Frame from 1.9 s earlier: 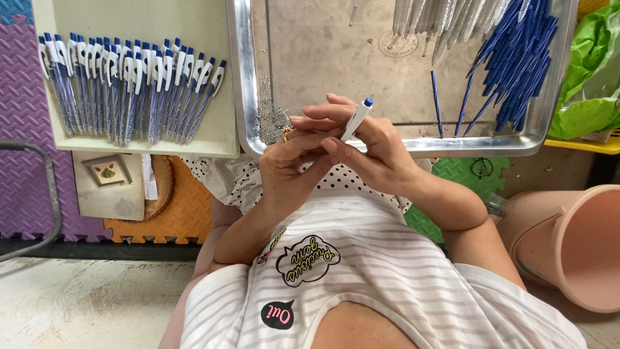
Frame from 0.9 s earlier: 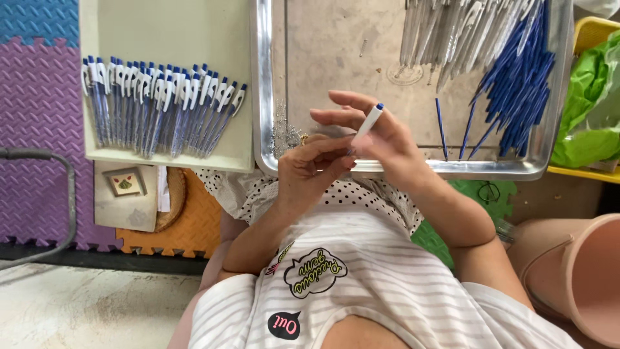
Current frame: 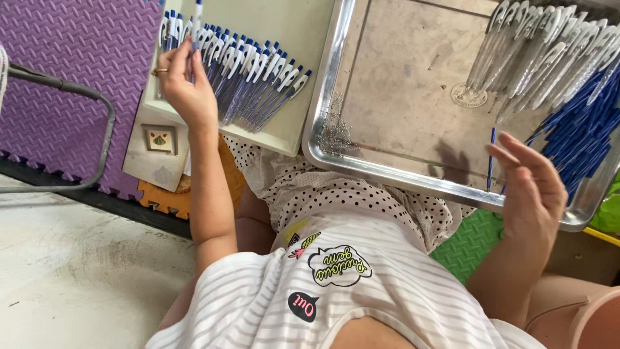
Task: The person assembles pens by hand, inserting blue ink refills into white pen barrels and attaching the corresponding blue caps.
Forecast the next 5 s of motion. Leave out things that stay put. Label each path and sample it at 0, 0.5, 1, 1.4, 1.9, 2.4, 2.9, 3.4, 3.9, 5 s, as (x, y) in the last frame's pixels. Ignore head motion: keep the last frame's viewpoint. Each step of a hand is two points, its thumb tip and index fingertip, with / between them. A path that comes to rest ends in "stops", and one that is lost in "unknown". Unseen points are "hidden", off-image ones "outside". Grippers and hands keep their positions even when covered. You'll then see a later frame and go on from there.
blue ink refill: (491, 159) (491, 159) (491, 159) (496, 150) (493, 149) (547, 168) (515, 179) (455, 171) (548, 189) (480, 159)
small metal spring: (445, 62) (445, 62) (445, 62) (445, 62) (446, 90) (448, 125) (450, 169) (428, 174) (533, 190) (431, 163)
left hand: (197, 53)/(192, 41) (196, 65)/(184, 49) (206, 63)/(167, 48) (334, 53)/(353, 42) (429, 59)/(421, 45) (428, 142)/(438, 136) (430, 173)/(441, 165) (445, 180)/(455, 165) (513, 57)/(522, 33) (365, 183)/(377, 161)
right hand: (518, 172)/(509, 146) (541, 176)/(529, 156) (552, 175)/(544, 159) (487, 164)/(495, 160) (489, 164)/(497, 147) (544, 172)/(543, 162) (505, 183)/(505, 177) (453, 173)/(445, 165) (549, 190)/(550, 184) (491, 163)/(477, 153)

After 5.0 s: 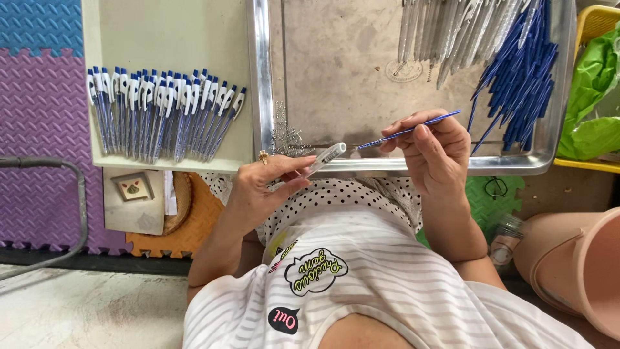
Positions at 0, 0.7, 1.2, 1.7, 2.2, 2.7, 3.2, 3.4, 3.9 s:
blue ink refill: (407, 131) (401, 130) (345, 142) hidden hidden hidden hidden hidden hidden
white and clear pen barrel: (318, 163) (321, 157) (329, 151) (219, 161) (267, 158) (270, 157) (274, 159) stops
left hand: (309, 183)/(313, 159) (306, 172)/(313, 158) (317, 167)/(322, 153) (244, 159)/(226, 155) (285, 163)/(272, 156) (286, 162)/(276, 156) (288, 164)/(276, 155) (286, 165)/(276, 158) (290, 167)/(284, 158)
right hand: (422, 131)/(408, 125) (412, 128)/(401, 123) (358, 143)/(376, 107) (338, 208)/(329, 212) (534, 66)/(556, 45) (459, 88)/(503, 60) (530, 61)/(541, 64) (522, 61)/(539, 64) (458, 125)/(456, 115)

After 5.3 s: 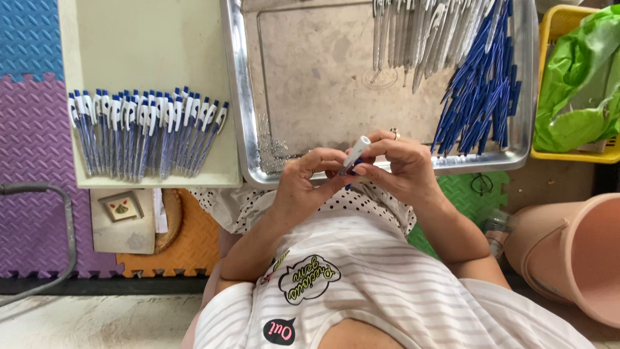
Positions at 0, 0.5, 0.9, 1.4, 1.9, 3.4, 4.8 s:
white and clear pen barrel: (353, 158) (352, 167) (356, 165) (356, 167) (357, 170) (347, 150) (343, 140)
blue pen cap: hidden (406, 122) (403, 122) (404, 122) (391, 135) (368, 126) (364, 116)
left hand: (358, 180)/(352, 160) (352, 192)/(353, 173) (352, 191)/(353, 170) (353, 193)/(355, 175) (352, 196)/(356, 175) (343, 176)/(338, 156) (332, 161)/(330, 151)
right hand: (351, 169)/(357, 161) (429, 111)/(429, 97) (423, 112)/(425, 99) (418, 112)/(421, 98) (394, 129)/(406, 117) (352, 160)/(366, 110) (319, 154)/(316, 103)

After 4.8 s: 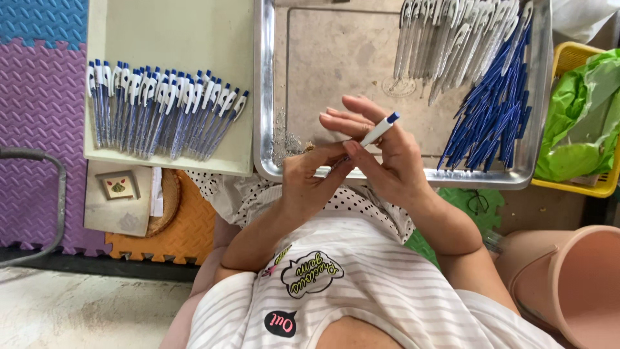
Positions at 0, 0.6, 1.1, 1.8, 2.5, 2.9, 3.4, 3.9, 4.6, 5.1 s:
white and clear pen barrel: (368, 139) (109, 81) (110, 95) hidden hidden hidden hidden hidden hidden hidden
blue pen cap: (392, 118) (100, 44) hidden hidden hidden hidden hidden hidden hidden hidden
blue ink refill: hidden hidden hidden hidden hidden hidden hidden hidden (511, 98) (524, 223)
left hand: (352, 159)/(353, 148) (123, 104)/(108, 92) (114, 110)/(99, 96) (143, 102)/(90, 95) (246, 37)/(263, 16) (304, 128)/(303, 121) (306, 147)/(305, 146) (307, 147)/(313, 137) (301, 144)/(305, 135) (346, 181)/(343, 174)
right hand: (344, 149)/(349, 99) (490, 148)/(512, 131) (464, 148)/(483, 128) (473, 149)/(492, 129) (472, 152)/(485, 136) (461, 154)/(465, 144) (337, 222)/(325, 218) (497, 104)/(487, 87) (502, 105)/(495, 99) (534, 226)/(535, 227)

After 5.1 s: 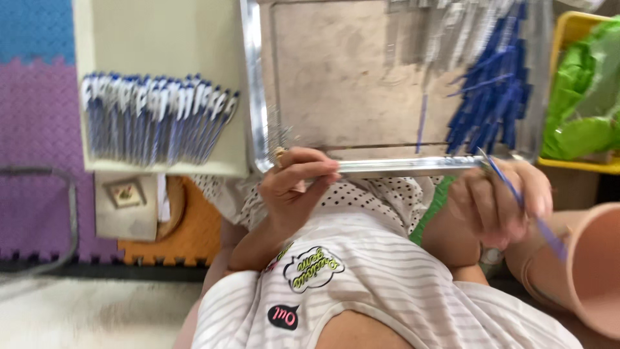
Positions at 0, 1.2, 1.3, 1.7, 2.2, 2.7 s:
blue ink refill: (524, 206) (395, 140) (401, 145) (389, 146) (430, 138) (442, 123)
small metal spring: hidden (347, 156) (357, 159) (363, 155) (419, 147) (418, 134)
white and clear pen barrel: outside outside outside outside outside (336, 89)
left hand: (337, 173)/(333, 166) (345, 163)/(346, 161) (349, 164)/(353, 164) (358, 158)/(361, 159) (320, 2)/outside (337, 84)/(344, 76)
right hand: (535, 207)/(535, 208) (394, 146)/(380, 140) (391, 151)/(378, 144) (393, 146)/(382, 140) (440, 134)/(434, 128) (456, 123)/(445, 114)

